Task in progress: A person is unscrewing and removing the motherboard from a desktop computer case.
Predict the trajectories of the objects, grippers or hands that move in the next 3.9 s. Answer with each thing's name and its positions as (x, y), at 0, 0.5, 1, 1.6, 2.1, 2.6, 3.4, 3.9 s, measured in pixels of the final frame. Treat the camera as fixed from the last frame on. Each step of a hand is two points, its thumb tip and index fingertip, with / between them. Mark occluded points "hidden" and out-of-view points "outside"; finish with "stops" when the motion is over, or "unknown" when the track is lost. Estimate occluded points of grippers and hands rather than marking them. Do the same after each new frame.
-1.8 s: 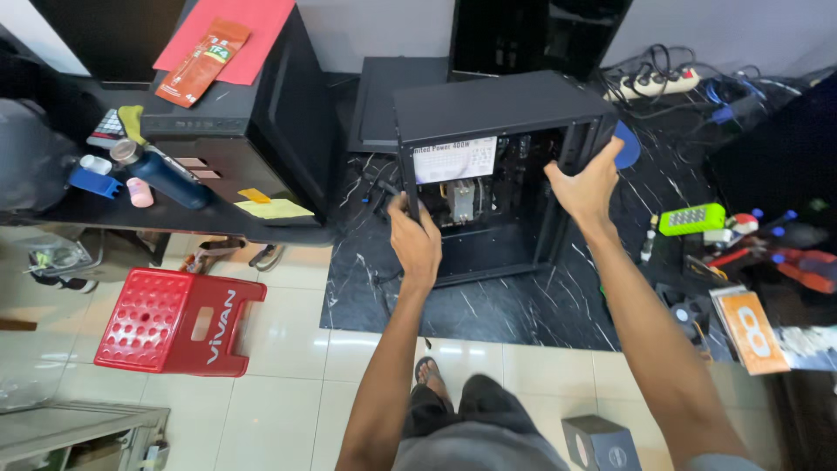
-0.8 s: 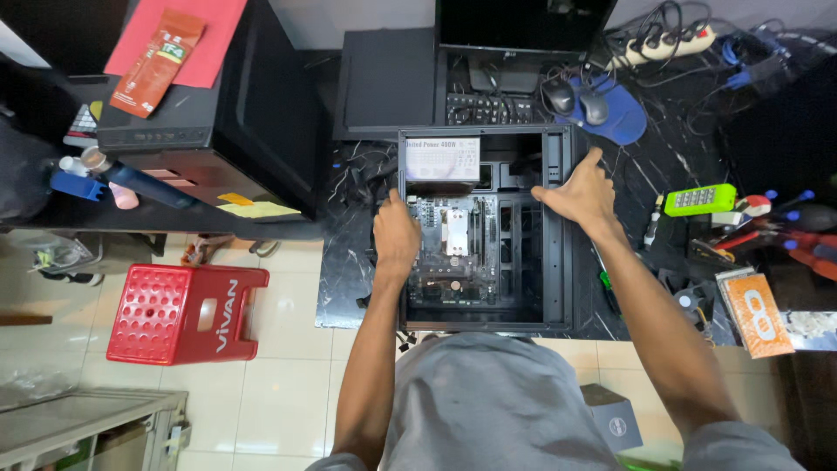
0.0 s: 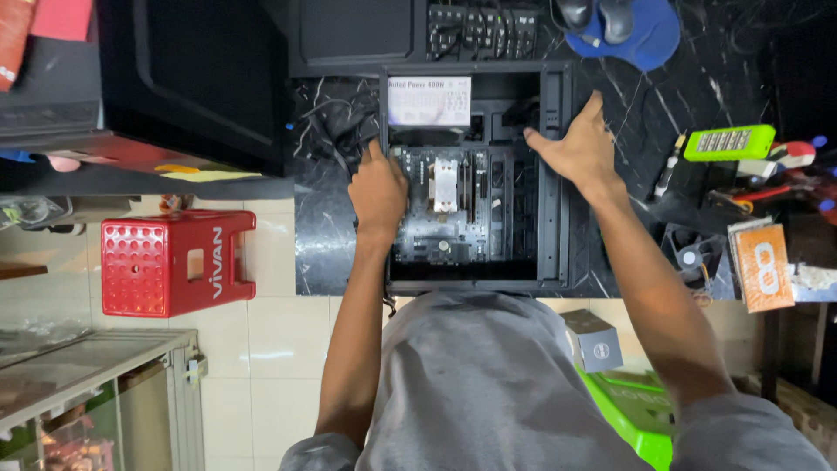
left hand: (390, 174)/(376, 151) (482, 205)/(487, 195) (500, 241)/(498, 223) (494, 231)/(491, 223) (481, 237)/(485, 229) (487, 235)/(492, 229) (493, 246)/(491, 243) (449, 259)/(446, 257)
right hand: (530, 141)/(600, 104) (571, 203)/(578, 167) (597, 187)/(588, 174) (488, 150)/(501, 128) (476, 145)/(485, 150) (486, 154)/(489, 156) (505, 153)/(490, 151) (506, 160)/(506, 156)

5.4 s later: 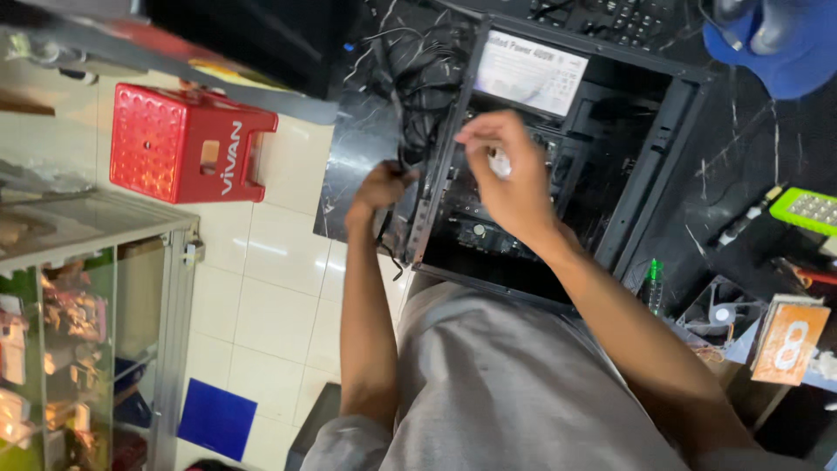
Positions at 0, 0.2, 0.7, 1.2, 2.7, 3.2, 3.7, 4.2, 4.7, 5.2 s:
thick black power cable bundle: (421, 98) (421, 98) (421, 98) (421, 98) outside outside outside (519, 2) (514, 16) (512, 11)
black cable with blue connector: (351, 47) (351, 47) (351, 47) (368, 20) (353, 49) stops
left hand: (418, 177)/(411, 183) (407, 149)/(380, 152) (404, 96)/(387, 99) (378, 46)/(349, 21) (479, 107)/(467, 58) (475, 127)/(458, 85) (463, 135)/(456, 93) (476, 124)/(458, 91) (535, 158)/(530, 148) (500, 208)/(525, 166)
right hand: (473, 150)/(466, 136) (442, 147)/(426, 125) (463, 108)/(455, 87) (432, 83)/(423, 62) outside outside outside (570, 49)/(560, 29) (567, 85)/(566, 63) (604, 40)/(599, 31)

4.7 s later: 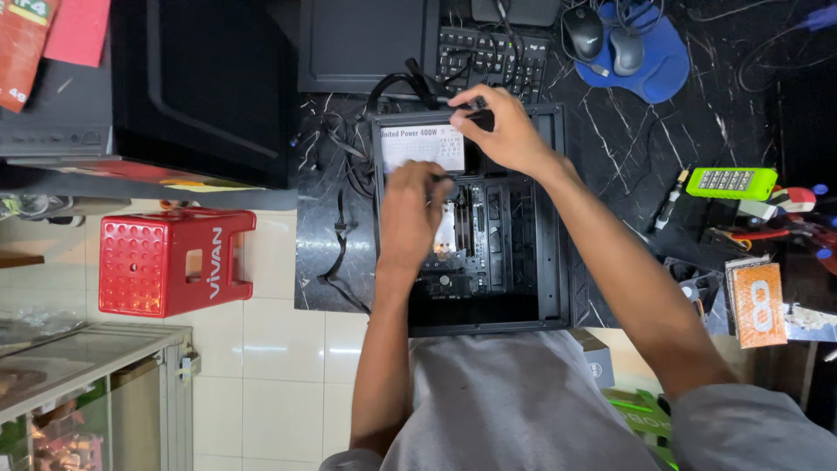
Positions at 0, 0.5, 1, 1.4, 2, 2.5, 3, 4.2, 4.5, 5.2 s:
thick black power cable bundle: (421, 89) (423, 86) (400, 88) stops
thin black power cable: (340, 235) (340, 235) (340, 235) (328, 276) (296, 247) (379, 238) (484, 203) (476, 181) (485, 185) (482, 185)
left hand: (450, 189)/(444, 183) (445, 240)/(454, 199) (450, 233)/(449, 207) (342, 268)/(300, 281) (266, 267)/(288, 254) (376, 278)/(348, 225) (458, 237)/(417, 193) (469, 219)/(468, 207) (477, 217)/(472, 216) (474, 226)/(477, 200)
right hand: (457, 129)/(452, 113) (482, 91)/(476, 86) (477, 115)/(479, 85) (415, 210)/(407, 190) (317, 343)/(298, 301) (389, 292)/(387, 285) (508, 221)/(508, 210) (481, 185)/(482, 183) (480, 187)/(481, 184) (483, 181)/(488, 181)

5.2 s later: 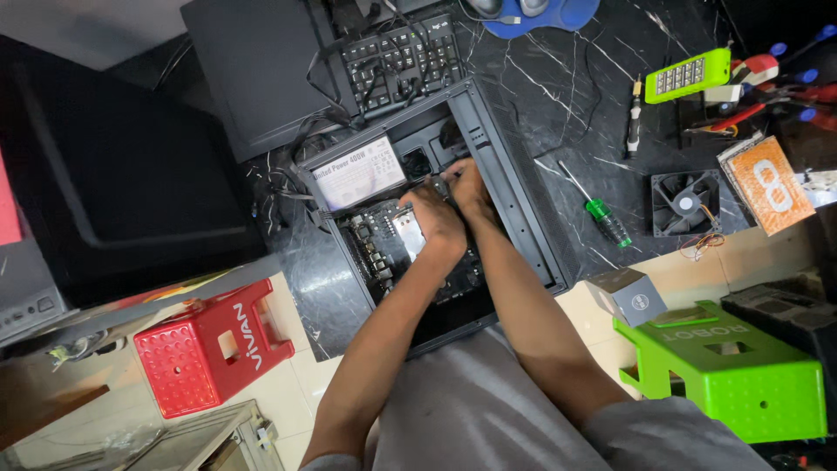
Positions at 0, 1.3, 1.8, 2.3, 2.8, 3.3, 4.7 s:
left hand: (440, 227)/(436, 200) (432, 223)/(426, 194) (431, 221)/(424, 200) (438, 215)/(428, 186) (433, 204)/(432, 193) (441, 209)/(444, 210) (618, 276)/(610, 259)
right hand: (439, 176)/(444, 174) (442, 178)/(440, 171) (444, 183)/(434, 178) (449, 181)/(445, 175) (457, 180)/(446, 177) (450, 184)/(442, 177) (611, 197)/(614, 187)

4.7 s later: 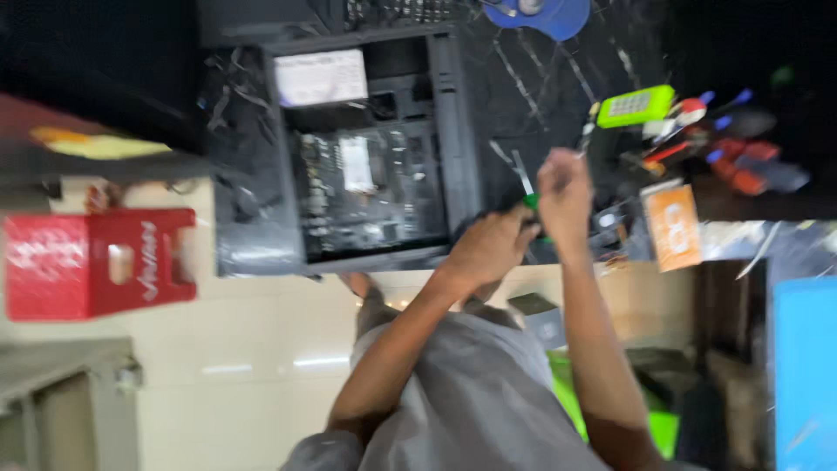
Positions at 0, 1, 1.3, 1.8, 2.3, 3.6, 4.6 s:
green-handled screwdriver: (531, 199) (500, 149) (439, 123) (440, 114) (405, 108) (405, 108) (396, 107)
left hand: (535, 239)/(534, 227) (432, 152)/(393, 141) (351, 135)/(335, 120) (387, 158)/(346, 137) (387, 148)/(346, 129) (386, 150)/(349, 131) (388, 154)/(352, 135)
right hand: (550, 166)/(555, 158) (532, 168)/(544, 138) (452, 118)/(469, 95) (422, 109)/(438, 81) (388, 98)/(391, 79) (388, 97)/(391, 81) (371, 98)/(373, 89)

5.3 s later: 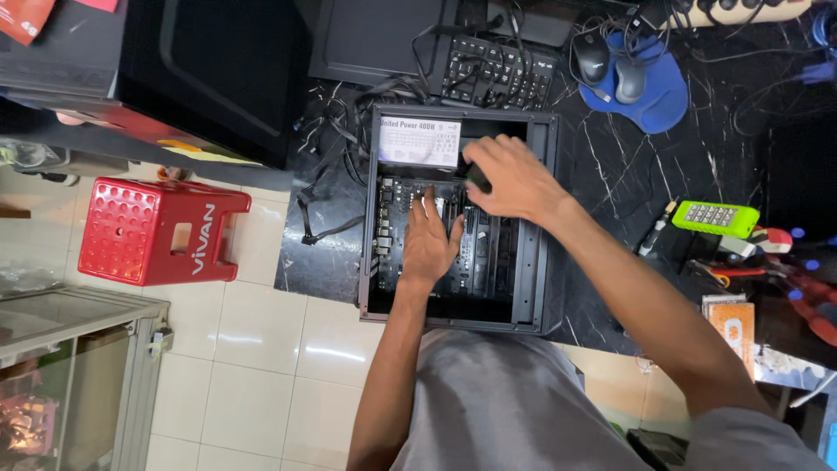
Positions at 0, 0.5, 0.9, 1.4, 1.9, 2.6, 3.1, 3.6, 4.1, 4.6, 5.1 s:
green-handled screwdriver: (475, 175) (475, 175) (476, 170) (478, 177) (475, 173) (473, 171) (476, 178) (471, 175) (473, 172) (477, 176) (498, 178)
right hand: (469, 195)/(470, 170) (467, 183)/(468, 171) (461, 178)/(478, 167) (473, 198)/(467, 168) (470, 184)/(466, 172) (461, 180)/(461, 169) (474, 192)/(468, 177) (467, 171)/(466, 166) (465, 182)/(468, 171) (476, 190)/(470, 173) (494, 191)/(498, 173)

